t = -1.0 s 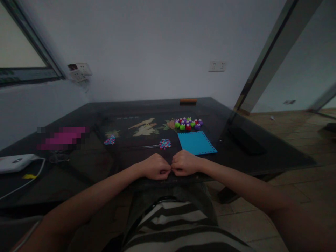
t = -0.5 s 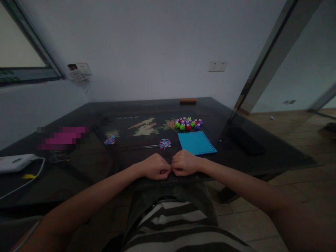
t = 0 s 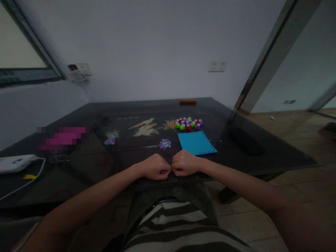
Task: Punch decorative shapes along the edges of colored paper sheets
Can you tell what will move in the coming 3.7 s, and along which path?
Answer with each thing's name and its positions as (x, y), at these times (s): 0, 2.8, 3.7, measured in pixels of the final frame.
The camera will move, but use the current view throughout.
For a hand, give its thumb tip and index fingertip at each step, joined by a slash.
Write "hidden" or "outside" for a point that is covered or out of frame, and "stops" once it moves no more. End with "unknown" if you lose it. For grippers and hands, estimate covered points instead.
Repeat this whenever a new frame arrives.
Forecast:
right hand: (173, 171)/(177, 171) (245, 129)/(258, 139) (183, 182)/(185, 184)

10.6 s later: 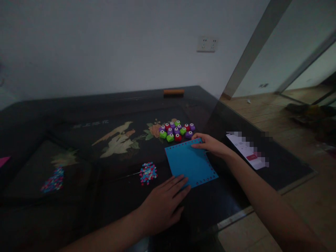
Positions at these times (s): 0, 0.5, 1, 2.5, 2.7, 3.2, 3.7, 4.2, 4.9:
stack of punched paper with blue top sheet: (190, 163) (190, 162) (153, 134) (144, 142) (144, 142) (144, 141) (144, 143) (143, 142) (137, 150)
left hand: (178, 208)/(192, 190) (180, 206)/(193, 191) (139, 130)/(138, 123) (119, 126)/(129, 129) (119, 126)/(129, 130) (119, 126)/(129, 130) (121, 129)/(130, 131) (126, 129)/(129, 131) (116, 131)/(117, 122)
right hand: (192, 146)/(192, 142) (197, 155)/(197, 155) (164, 128)/(164, 128) (147, 142)/(146, 134) (147, 142)/(146, 134) (148, 141)/(146, 134) (149, 142)/(146, 134) (149, 141)/(147, 138) (146, 146)/(144, 144)

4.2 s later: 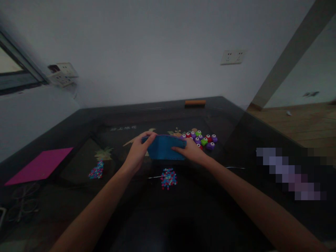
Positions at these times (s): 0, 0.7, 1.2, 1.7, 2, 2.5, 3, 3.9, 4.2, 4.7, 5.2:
stack of punched paper with blue top sheet: (165, 148) (161, 155) (158, 165) (155, 169) (154, 172) (141, 177) (134, 180) (134, 180) (134, 183) (134, 184) (133, 186)
left hand: (155, 134)/(157, 137) (150, 135)/(152, 128) (162, 148)/(167, 144) (166, 151)/(170, 147) (165, 151)/(170, 148) (152, 152)/(157, 151) (150, 158)/(152, 159) (148, 160)/(150, 158) (147, 162)/(149, 161) (147, 163)/(150, 162) (145, 164)/(148, 162)
right hand: (172, 147)/(170, 144) (170, 151)/(168, 150) (165, 161)/(163, 157) (164, 166)/(166, 166) (162, 171)/(161, 167) (159, 168)/(168, 177) (157, 186)/(158, 186) (151, 202)/(151, 203) (149, 207)/(150, 207) stops

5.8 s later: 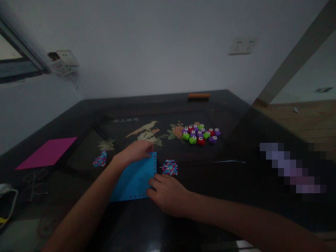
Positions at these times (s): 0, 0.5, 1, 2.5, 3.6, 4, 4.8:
bunch of small colorful craft punches: (201, 134) (201, 134) (201, 134) (201, 133) (159, 135) (145, 138) (144, 139)
left hand: (148, 155)/(151, 153) (148, 155)/(151, 153) (150, 156)/(154, 156) (204, 140)/(201, 127) (160, 139)/(160, 129) (146, 142)/(146, 130) (144, 145)/(145, 131)
right hand: (152, 197)/(152, 195) (151, 197)/(151, 196) (150, 196)/(149, 193) (201, 145)/(198, 124) (158, 144)/(160, 127) (143, 148)/(146, 130) (144, 152)/(143, 131)

